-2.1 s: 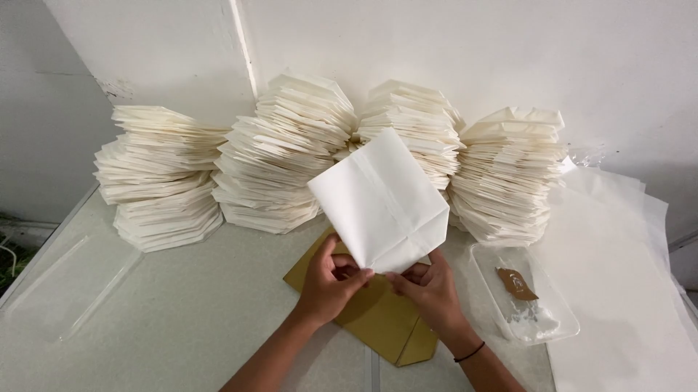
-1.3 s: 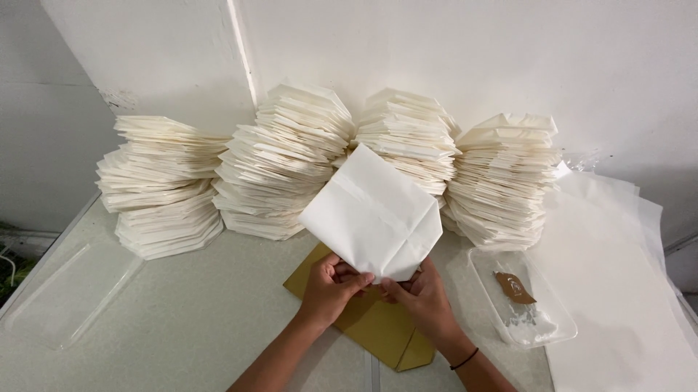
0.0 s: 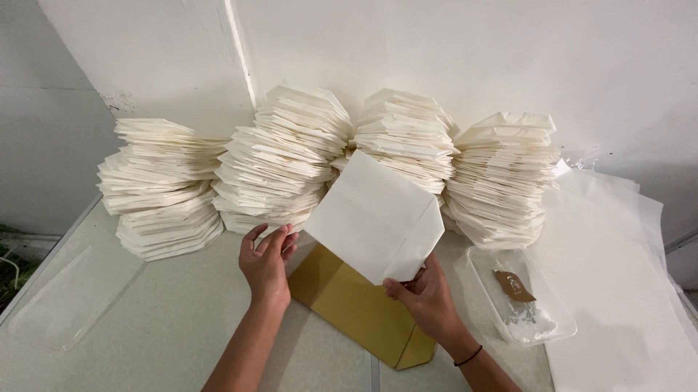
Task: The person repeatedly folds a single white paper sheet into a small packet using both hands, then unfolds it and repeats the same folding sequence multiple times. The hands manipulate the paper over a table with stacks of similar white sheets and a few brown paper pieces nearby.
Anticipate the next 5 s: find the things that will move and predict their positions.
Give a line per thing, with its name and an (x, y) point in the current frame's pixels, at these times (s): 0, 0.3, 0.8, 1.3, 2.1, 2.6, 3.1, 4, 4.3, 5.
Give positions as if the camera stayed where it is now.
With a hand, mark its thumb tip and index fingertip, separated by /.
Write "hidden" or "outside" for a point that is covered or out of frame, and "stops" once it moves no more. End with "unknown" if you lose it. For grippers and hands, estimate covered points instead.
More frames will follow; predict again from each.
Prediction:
white folded paper bag: (375, 218) (379, 218) (370, 219) (376, 217) (362, 211) (342, 217) (349, 223) (373, 206) (375, 209) (362, 218)
left hand: (286, 227)/(266, 225) (330, 241)/(309, 229) (301, 231)/(296, 229) (380, 286)/(368, 263) (367, 280)/(356, 255) (385, 289)/(379, 274) (382, 296)/(380, 277) (368, 289)/(346, 280) (378, 279)/(372, 277) (373, 285)/(368, 253)
right hand: (386, 282)/(402, 252) (386, 283)/(405, 251) (383, 286)/(400, 252) (382, 283)/(400, 246) (394, 276)/(410, 245) (385, 282)/(400, 249) (409, 265)/(430, 236) (415, 266)/(433, 233) (386, 282)/(399, 251) (403, 274)/(415, 237)

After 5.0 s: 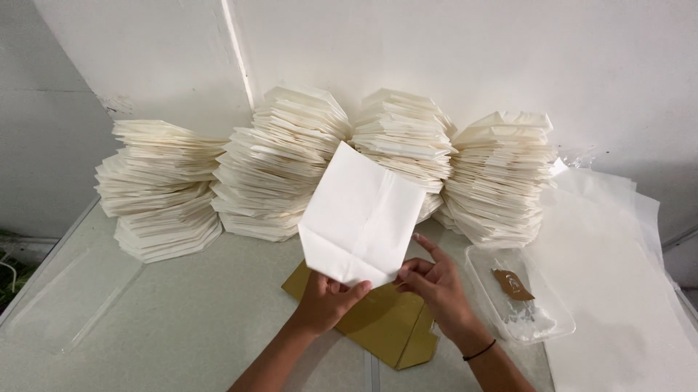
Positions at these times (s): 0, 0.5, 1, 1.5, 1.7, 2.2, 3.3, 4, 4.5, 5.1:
white folded paper bag: (360, 218) (359, 223) (367, 231) (384, 235) (383, 235) (366, 224) (381, 213) (374, 220) stops
left hand: (371, 285)/(366, 253) (380, 292)/(372, 268) (382, 301)/(383, 296) (386, 312)/(385, 314) (385, 311)/(382, 319) (381, 297)/(380, 291) (345, 251)/(343, 246) (375, 287)/(355, 250) (373, 284)/(364, 258) (368, 293)/(356, 261)
right hand: (401, 273)/(413, 236) (385, 285)/(398, 243) (423, 256)/(436, 230) (458, 241)/(474, 223) (460, 241)/(476, 223) (484, 238)/(502, 220) (398, 277)/(423, 235) (374, 290)/(384, 261) (398, 270)/(402, 245) (451, 240)/(464, 225)

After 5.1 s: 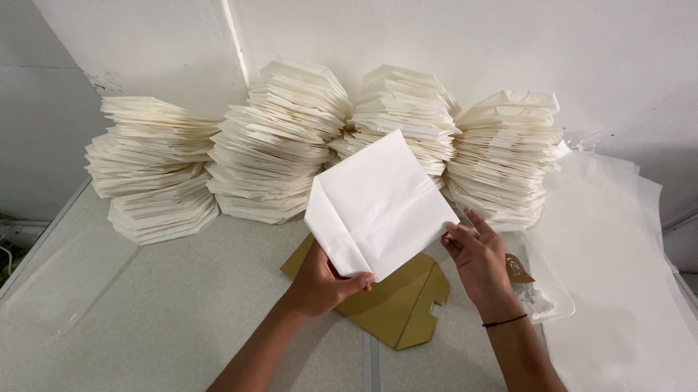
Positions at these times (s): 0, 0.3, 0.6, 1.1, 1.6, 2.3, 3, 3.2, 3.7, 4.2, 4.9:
white folded paper bag: (378, 207) (378, 205) (369, 199) (389, 245) (407, 249) (397, 245) (372, 232) (369, 231) (370, 227) (348, 189) (369, 193)
left hand: (368, 281)/(356, 249) (363, 281)/(356, 249) (361, 271)/(349, 242) (347, 253)/(365, 243) (376, 271)/(373, 267) (376, 275)/(376, 273) (333, 240)/(335, 243) (328, 236)/(332, 241) (317, 228)/(322, 232) (271, 208)/(272, 211) (376, 268)/(357, 238)
right hand: (453, 227)/(466, 211) (457, 226)/(470, 211) (466, 222)/(480, 204) (426, 259)/(478, 263) (390, 271)/(406, 271) (383, 274)/(400, 262) (412, 253)/(423, 240) (414, 250)/(423, 238) (424, 243)/(431, 229) (385, 264)/(437, 215) (383, 267)/(413, 225)

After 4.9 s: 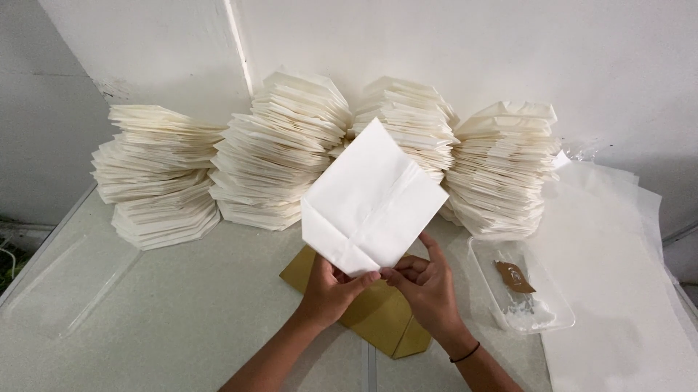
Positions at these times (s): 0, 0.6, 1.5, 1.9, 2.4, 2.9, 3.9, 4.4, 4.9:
white folded paper bag: (372, 199) (370, 212) (396, 221) (393, 216) (381, 210) (365, 193) (389, 205) (384, 202) (379, 204)
left hand: (378, 274)/(360, 244) (380, 280)/(377, 269) (391, 295)/(392, 272) (388, 292)/(387, 278) (370, 264)/(365, 264) (358, 250)/(336, 253) (369, 265)/(351, 243) (365, 259)/(347, 242) (357, 252)/(336, 239)
right hand: (385, 273)/(415, 232) (416, 254)/(430, 229) (473, 229)/(484, 219) (487, 227)/(504, 215) (402, 267)/(421, 231) (397, 270)/(420, 230) (378, 271)/(383, 259) (377, 276)/(390, 250) (379, 274)/(396, 249)

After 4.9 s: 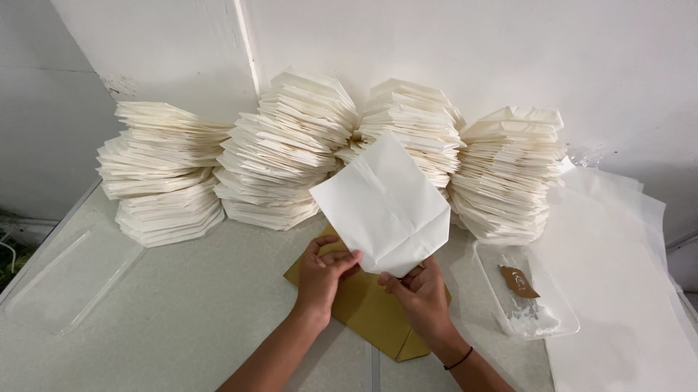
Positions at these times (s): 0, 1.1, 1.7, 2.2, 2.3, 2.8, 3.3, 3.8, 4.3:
white folded paper bag: (383, 206) (359, 217) (383, 203) (368, 205) (365, 206) (375, 200) (399, 203) (375, 202) (377, 202)
left hand: (360, 253)/(339, 240) (285, 221)/(262, 223) (361, 253)/(355, 228) (377, 271)/(360, 238) (374, 271)/(359, 239) (366, 268)/(354, 227) (372, 265)/(356, 229) (353, 257)/(338, 211) (374, 267)/(342, 228)
right hand: (382, 276)/(398, 252) (367, 290)/(386, 254) (385, 280)/(414, 240) (387, 272)/(406, 240) (393, 267)/(417, 236) (418, 255)/(434, 228) (385, 271)/(383, 263) (402, 264)/(420, 231) (400, 265)/(427, 230)

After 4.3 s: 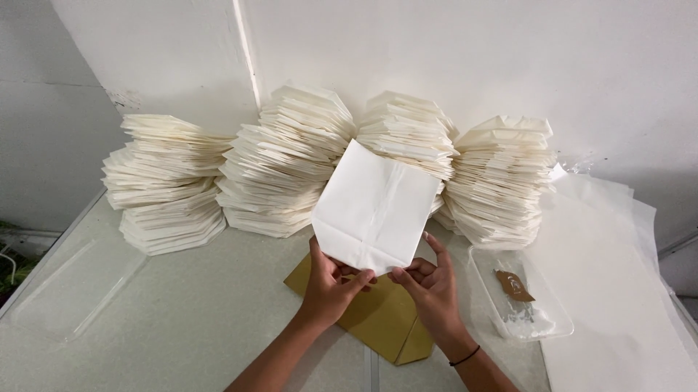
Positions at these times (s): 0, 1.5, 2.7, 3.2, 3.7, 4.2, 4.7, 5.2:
white folded paper bag: (374, 209) (378, 228) (379, 215) (394, 211) (396, 216) (397, 220) (369, 225) (360, 229)
left hand: (372, 273)/(341, 235) (381, 289)/(374, 254) (348, 257)/(340, 259) (363, 267)/(359, 252) (374, 270)/(370, 261) (358, 252)/(350, 271) (306, 229)/(308, 231) (270, 220)/(271, 218)
right hand: (397, 271)/(423, 236) (442, 248)/(459, 230) (416, 266)/(448, 227) (396, 279)/(419, 238) (397, 272)/(416, 248) (386, 278)/(394, 274) (373, 292)/(373, 269) (376, 293)/(380, 266)

